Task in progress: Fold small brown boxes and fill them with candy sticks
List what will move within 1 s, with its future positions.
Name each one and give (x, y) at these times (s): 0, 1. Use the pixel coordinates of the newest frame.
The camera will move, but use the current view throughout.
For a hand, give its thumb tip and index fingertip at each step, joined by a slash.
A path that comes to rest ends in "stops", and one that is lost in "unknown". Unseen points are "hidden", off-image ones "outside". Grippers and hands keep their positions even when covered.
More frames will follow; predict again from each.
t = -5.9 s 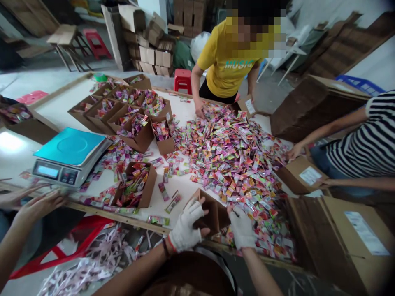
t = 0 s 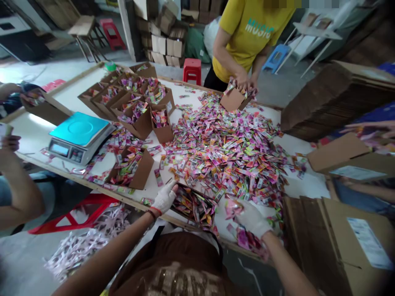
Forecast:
left hand: (177, 186)/(177, 181) (193, 216)/(191, 211)
right hand: (236, 212)/(229, 204) (222, 218)/(219, 214)

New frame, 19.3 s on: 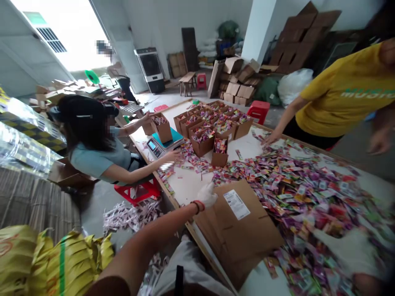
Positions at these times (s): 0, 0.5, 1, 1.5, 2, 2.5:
small brown cardboard box with white label: (244, 220) (236, 235) (240, 229) (265, 250) (248, 257) (240, 259)

